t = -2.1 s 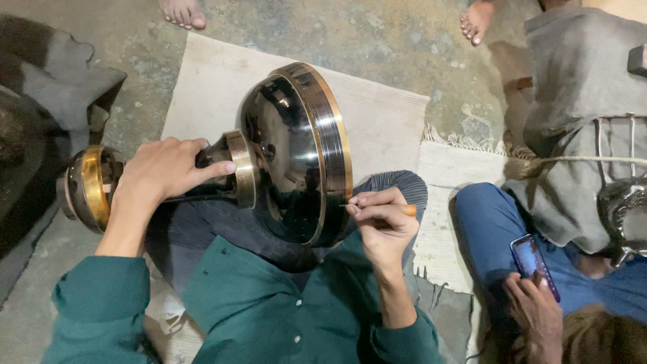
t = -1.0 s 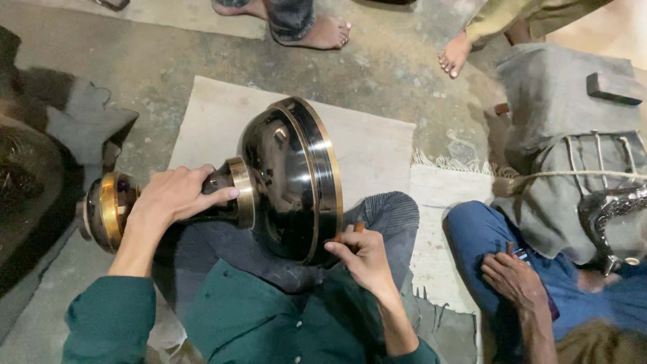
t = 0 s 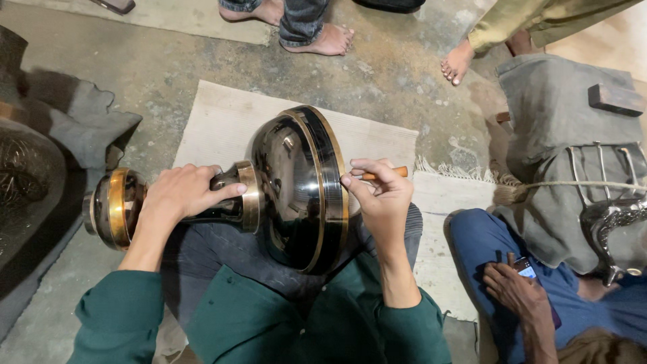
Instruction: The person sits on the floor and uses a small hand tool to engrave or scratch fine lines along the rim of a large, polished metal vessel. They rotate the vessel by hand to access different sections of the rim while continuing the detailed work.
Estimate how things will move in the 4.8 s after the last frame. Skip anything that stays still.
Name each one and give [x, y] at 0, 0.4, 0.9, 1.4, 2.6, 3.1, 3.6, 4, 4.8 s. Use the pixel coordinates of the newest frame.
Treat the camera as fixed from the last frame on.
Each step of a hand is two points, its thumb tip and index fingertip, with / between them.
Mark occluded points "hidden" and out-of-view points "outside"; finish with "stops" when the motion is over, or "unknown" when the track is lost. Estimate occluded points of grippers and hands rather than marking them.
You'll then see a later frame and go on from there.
small orange-handled engraving tool: [376, 175] [379, 180] [378, 190] [377, 200] [377, 230] [376, 240] [374, 248] [372, 255] [369, 216]
right hand: [344, 180]/[351, 163] [347, 181]/[352, 178] [349, 190]/[353, 190] [347, 199]/[353, 203] [347, 228]/[353, 235] [345, 235]/[352, 245] [344, 243]/[351, 254] [343, 247]/[348, 259] [346, 219]/[343, 224]

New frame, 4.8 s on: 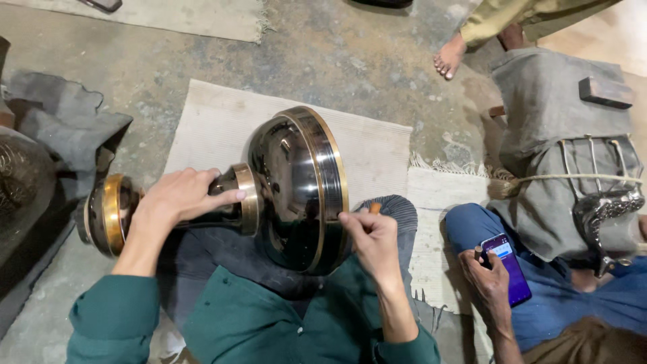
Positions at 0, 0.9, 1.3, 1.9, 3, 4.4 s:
small orange-handled engraving tool: [368, 215] [373, 165] [374, 168] [379, 186] [380, 210] [377, 237]
right hand: [345, 218]/[341, 223] [343, 170]/[352, 152] [344, 172]/[352, 162] [349, 187]/[356, 183] [351, 210]/[357, 213] [348, 232]/[356, 240]

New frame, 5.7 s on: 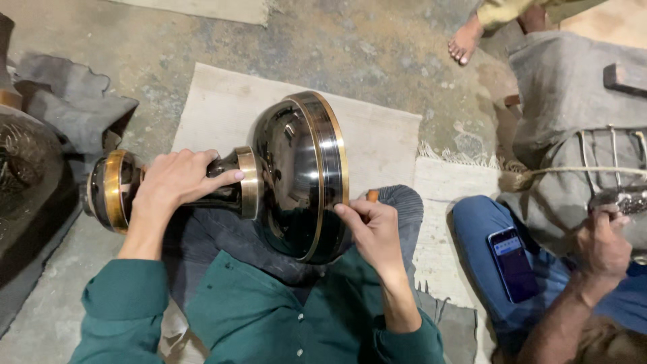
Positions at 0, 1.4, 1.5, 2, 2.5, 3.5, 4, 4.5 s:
small orange-handled engraving tool: [366, 202] [380, 161] [380, 161] [381, 167] [381, 175] [383, 205] [381, 218] [380, 228]
left hand: [240, 175]/[211, 165] [245, 174]/[215, 160] [245, 174]/[216, 157] [245, 175]/[217, 157] [245, 175]/[217, 159] [246, 173]/[217, 154] stops
right hand: [341, 210]/[348, 220] [348, 163]/[356, 148] [348, 164]/[355, 150] [350, 168]/[358, 160] [352, 175]/[358, 172] [352, 202]/[358, 205] [349, 216]/[357, 219] [348, 223]/[357, 230]

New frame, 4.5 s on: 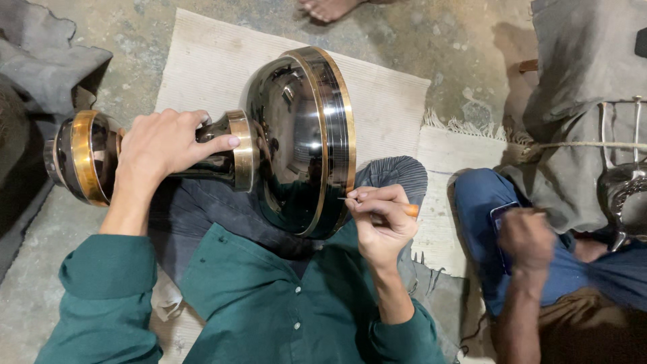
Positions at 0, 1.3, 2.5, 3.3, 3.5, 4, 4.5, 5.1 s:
small orange-handled engraving tool: [383, 205] [404, 135] [385, 119] [387, 146] [388, 151] [386, 172] [385, 184] [382, 198]
right hand: [349, 200]/[358, 207] [373, 141]/[392, 102] [350, 122]/[360, 119] [352, 146]/[362, 150] [353, 152]/[362, 157] [351, 169]/[362, 179] [352, 183]/[361, 192] [347, 193]/[359, 206]

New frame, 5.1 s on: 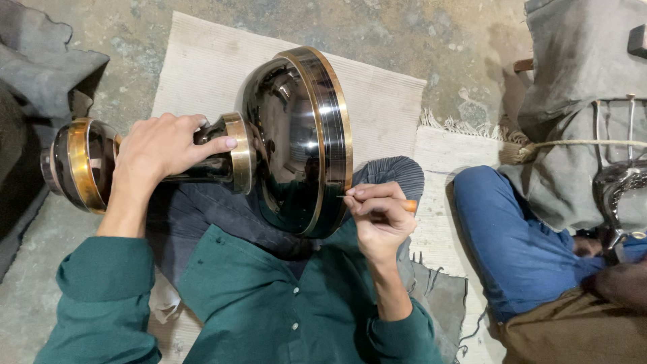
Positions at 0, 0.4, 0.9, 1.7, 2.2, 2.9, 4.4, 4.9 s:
small orange-handled engraving tool: [381, 201] [379, 210] [367, 208] [405, 140] [389, 122] [388, 132] [386, 182] [384, 194]
right hand: [347, 197]/[358, 210] [346, 205]/[358, 218] [342, 221]/[346, 210] [373, 143]/[392, 108] [355, 122]/[365, 110] [355, 133]/[361, 129] [353, 177]/[360, 186] [350, 189]/[357, 198]

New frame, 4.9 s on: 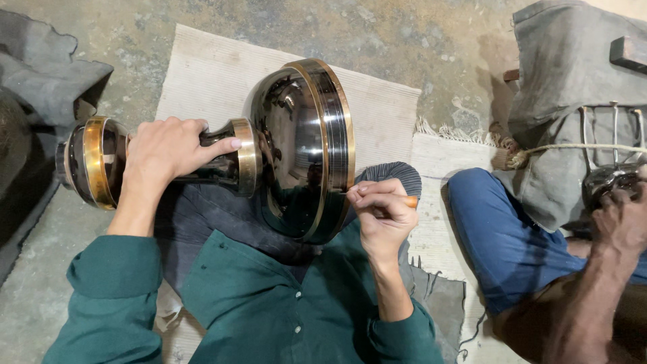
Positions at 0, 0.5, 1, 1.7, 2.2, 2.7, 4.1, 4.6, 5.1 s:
small orange-handled engraving tool: [383, 198] [379, 212] [376, 220] [367, 198] [399, 141] [382, 143] [383, 176] [382, 188] [380, 198]
left hand: [241, 144]/[201, 138] [239, 144]/[198, 142] [239, 145]/[199, 140] [235, 153]/[205, 143] [237, 163]/[205, 147] stops
right hand: [351, 194]/[358, 201] [348, 206]/[355, 215] [345, 213]/[353, 225] [338, 199]/[340, 206] [371, 145]/[392, 110] [349, 144]/[360, 123] [351, 174]/[357, 178] [349, 185]/[356, 191] [348, 192]/[355, 199]

